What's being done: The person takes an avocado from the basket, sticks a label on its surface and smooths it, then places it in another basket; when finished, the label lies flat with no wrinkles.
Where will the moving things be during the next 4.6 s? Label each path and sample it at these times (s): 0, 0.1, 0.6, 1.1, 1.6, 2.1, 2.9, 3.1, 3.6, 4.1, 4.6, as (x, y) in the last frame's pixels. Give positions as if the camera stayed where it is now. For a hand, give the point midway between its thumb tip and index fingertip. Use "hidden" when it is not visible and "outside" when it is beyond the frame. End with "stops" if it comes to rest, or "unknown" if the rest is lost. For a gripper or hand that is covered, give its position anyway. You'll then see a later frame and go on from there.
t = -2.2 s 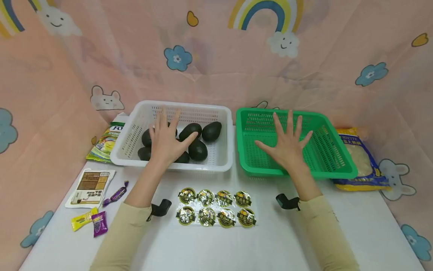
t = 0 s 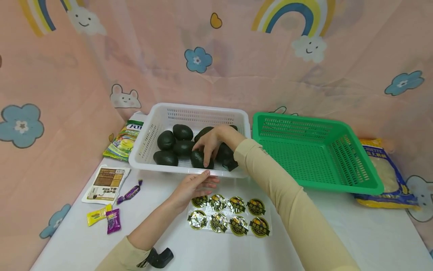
dark green avocado: (202, 159) (202, 159) (204, 152) (250, 154) (293, 207) (274, 205) (261, 207) stops
round gold and black label: (256, 207) (256, 207) (256, 207) (256, 207) (256, 207) (239, 209) (230, 210) (230, 210) (230, 214) (239, 215) (260, 205)
round gold and black label: (236, 205) (236, 205) (236, 205) (236, 205) (236, 205) (219, 207) (210, 209) (210, 209) (209, 212) (212, 213) hidden
round gold and black label: (217, 202) (217, 202) (217, 202) (217, 202) (217, 202) (199, 205) hidden hidden hidden hidden (190, 212)
clear sticker backing sheet: (228, 214) (228, 214) (228, 214) (228, 214) (228, 214) (211, 217) (201, 219) (201, 219) (200, 221) (201, 224) (200, 225)
left hand: (215, 176) (215, 177) (215, 177) (218, 179) (234, 225) (211, 231) (216, 216) (218, 212) (218, 214) (231, 218) (252, 207)
right hand: (198, 159) (200, 162) (202, 153) (246, 157) (290, 207) (271, 207) (259, 206) (255, 204) (238, 213) (247, 213) (269, 205)

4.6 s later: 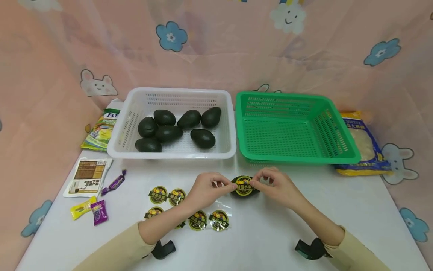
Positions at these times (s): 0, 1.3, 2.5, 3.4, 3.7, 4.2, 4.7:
dark green avocado: (244, 187) (245, 188) (263, 147) (255, 122) stops
round gold and black label: (244, 186) (245, 188) (266, 147) (252, 127) (252, 127) hidden hidden
left hand: (236, 188) (249, 188) (270, 148) (210, 164) (200, 162) stops
right hand: (253, 184) (250, 188) (272, 166) (271, 167) (239, 172) (175, 110) (167, 127)

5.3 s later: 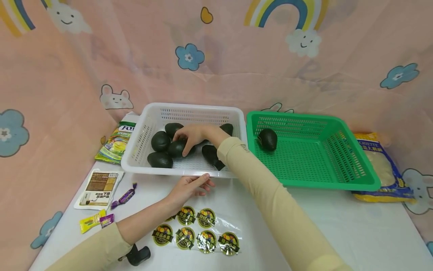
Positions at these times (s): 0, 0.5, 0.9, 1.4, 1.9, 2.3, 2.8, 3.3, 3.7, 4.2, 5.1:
dark green avocado: (181, 148) (198, 134) (251, 186) (262, 214) (260, 215) (261, 222) (262, 230) (254, 211) (250, 208) stops
round gold and black label: (206, 218) (206, 218) (206, 218) (206, 218) (206, 218) (206, 218) (205, 215) (206, 217) (208, 221) (216, 225) (237, 213)
round gold and black label: (186, 215) (186, 215) (186, 215) (186, 215) (186, 215) (186, 215) (185, 212) (186, 216) (188, 219) (195, 221) (203, 223)
clear sticker backing sheet: (196, 228) (196, 228) (196, 228) (196, 228) (196, 228) (197, 228) (196, 225) (197, 228) (199, 232) (205, 236) (213, 236)
left hand: (212, 179) (212, 179) (212, 177) (212, 176) (215, 192) (201, 220) (199, 217) (200, 221) (202, 224) (210, 226) (227, 215)
right hand: (178, 148) (198, 135) (250, 186) (260, 217) (259, 215) (250, 215) (250, 227) (251, 215) (246, 208) (237, 213) (247, 211)

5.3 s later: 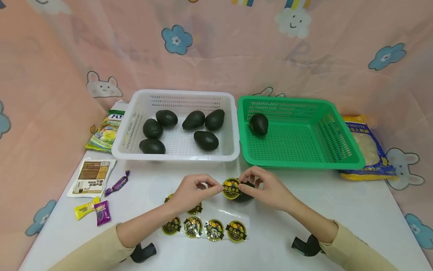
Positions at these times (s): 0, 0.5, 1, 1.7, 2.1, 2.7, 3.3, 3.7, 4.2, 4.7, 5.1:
dark green avocado: (242, 190) (242, 190) (242, 189) (242, 189) (242, 191) (272, 153) (268, 148) (274, 153) stops
round gold and black label: (231, 188) (242, 190) (241, 188) (240, 189) (241, 190) (272, 150) (273, 144) (277, 152) stops
left hand: (223, 191) (234, 194) (233, 192) (242, 191) (247, 194) (275, 158) (278, 150) (242, 185) (202, 165) stops
right hand: (242, 187) (253, 190) (251, 190) (248, 191) (267, 172) (274, 169) (273, 169) (273, 170) (222, 160) (194, 125) (197, 136)

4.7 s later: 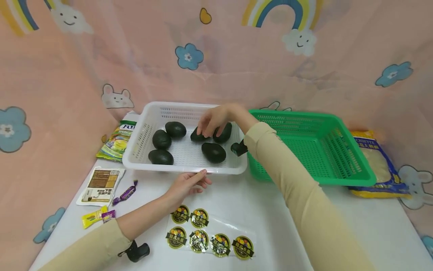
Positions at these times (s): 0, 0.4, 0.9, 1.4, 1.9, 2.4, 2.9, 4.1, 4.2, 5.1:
dark green avocado: (214, 152) (213, 152) (195, 155) (197, 152) (232, 155) (251, 206) (249, 205) (244, 206) (244, 207) (245, 201)
round gold and black label: (199, 218) (199, 218) (199, 218) (199, 218) (199, 218) (199, 218) (199, 218) (202, 221) (204, 223) (222, 223)
clear sticker backing sheet: (210, 232) (210, 232) (210, 232) (210, 232) (210, 232) (210, 232) (210, 232) (213, 236) (215, 237) (231, 232)
left hand: (209, 177) (209, 177) (208, 176) (209, 175) (209, 174) (209, 175) (211, 178) (200, 222) (201, 223) (219, 217)
right hand: (203, 136) (205, 147) (193, 152) (197, 153) (230, 157) (249, 206) (247, 205) (242, 207) (242, 206) (232, 220)

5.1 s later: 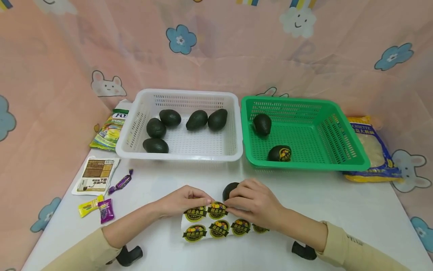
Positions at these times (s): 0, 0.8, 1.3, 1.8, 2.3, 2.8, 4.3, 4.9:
dark green avocado: (238, 193) (238, 193) (238, 193) (238, 193) (240, 188) (239, 187) (275, 142) (263, 146)
round gold and black label: (217, 211) (225, 217) (234, 201) (240, 189) (238, 188) (238, 189) (271, 140) (262, 145)
clear sticker backing sheet: (227, 220) (233, 227) stops
left hand: (214, 205) (209, 213) (227, 200) (232, 190) (231, 190) (238, 190) (277, 149) (274, 146)
right hand: (227, 208) (234, 211) (242, 198) (250, 189) (252, 190) (243, 189) (278, 167) (278, 168)

